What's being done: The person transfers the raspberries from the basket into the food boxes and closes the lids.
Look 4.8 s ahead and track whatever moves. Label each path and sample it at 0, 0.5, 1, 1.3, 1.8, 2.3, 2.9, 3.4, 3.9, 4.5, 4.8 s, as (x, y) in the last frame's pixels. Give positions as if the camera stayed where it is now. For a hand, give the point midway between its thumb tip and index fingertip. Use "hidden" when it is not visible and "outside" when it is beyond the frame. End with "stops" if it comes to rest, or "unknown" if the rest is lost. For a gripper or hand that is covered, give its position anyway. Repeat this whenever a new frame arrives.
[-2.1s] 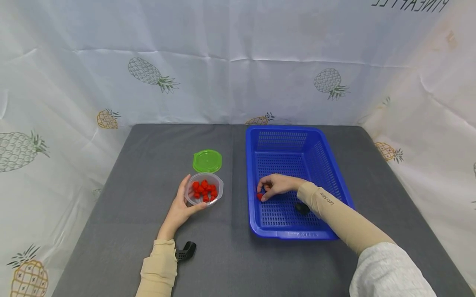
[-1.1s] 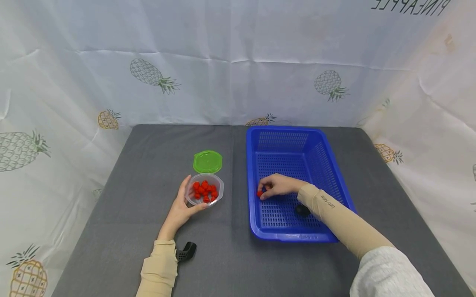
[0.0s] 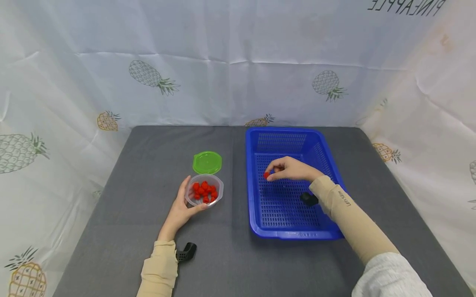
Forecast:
red raspberry: (266, 175) (267, 166) (254, 158) (238, 155) (209, 162) (198, 172) (198, 180) (198, 186) (198, 188) hidden hidden
left hand: (195, 192) (195, 192) (195, 193) (195, 193) (195, 192) (196, 192) (195, 192) (195, 193) (195, 193) (194, 194) (184, 182)
right hand: (267, 179) (268, 170) (254, 161) (237, 158) (208, 166) (196, 176) (195, 184) (197, 187) (199, 188) (196, 182) (196, 173)

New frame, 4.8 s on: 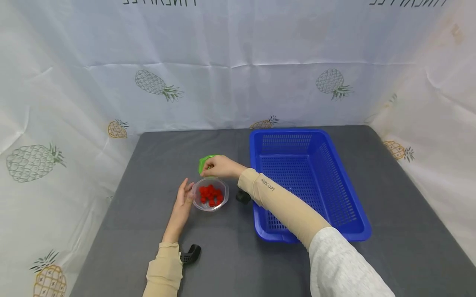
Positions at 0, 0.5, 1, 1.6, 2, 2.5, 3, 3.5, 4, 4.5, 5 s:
green plastic lid: (213, 166) (213, 166) (213, 166) (213, 166) (213, 168) (210, 167) (208, 168) (207, 164) (204, 162) (200, 156) (200, 166)
left hand: (188, 186) (174, 161) (180, 152) (182, 154) (183, 155) (182, 156) (195, 164) (194, 162) (190, 160) (179, 154) (182, 164)
right hand: (200, 176) (208, 155) (216, 150) (222, 147) (224, 148) (224, 149) (224, 157) (221, 158) (215, 156) (213, 151) (213, 164)

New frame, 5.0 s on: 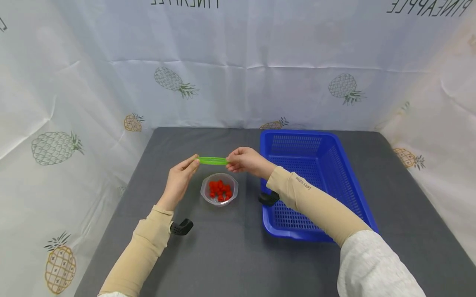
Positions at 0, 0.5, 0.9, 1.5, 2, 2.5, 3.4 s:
green plastic lid: (213, 161) (216, 172) (219, 181) (219, 187) stops
left hand: (197, 158) (200, 175) (203, 185) (205, 191) (205, 192) (206, 192) (203, 188)
right hand: (226, 160) (228, 169) (230, 180) (231, 189) (230, 190) (230, 188) (232, 181)

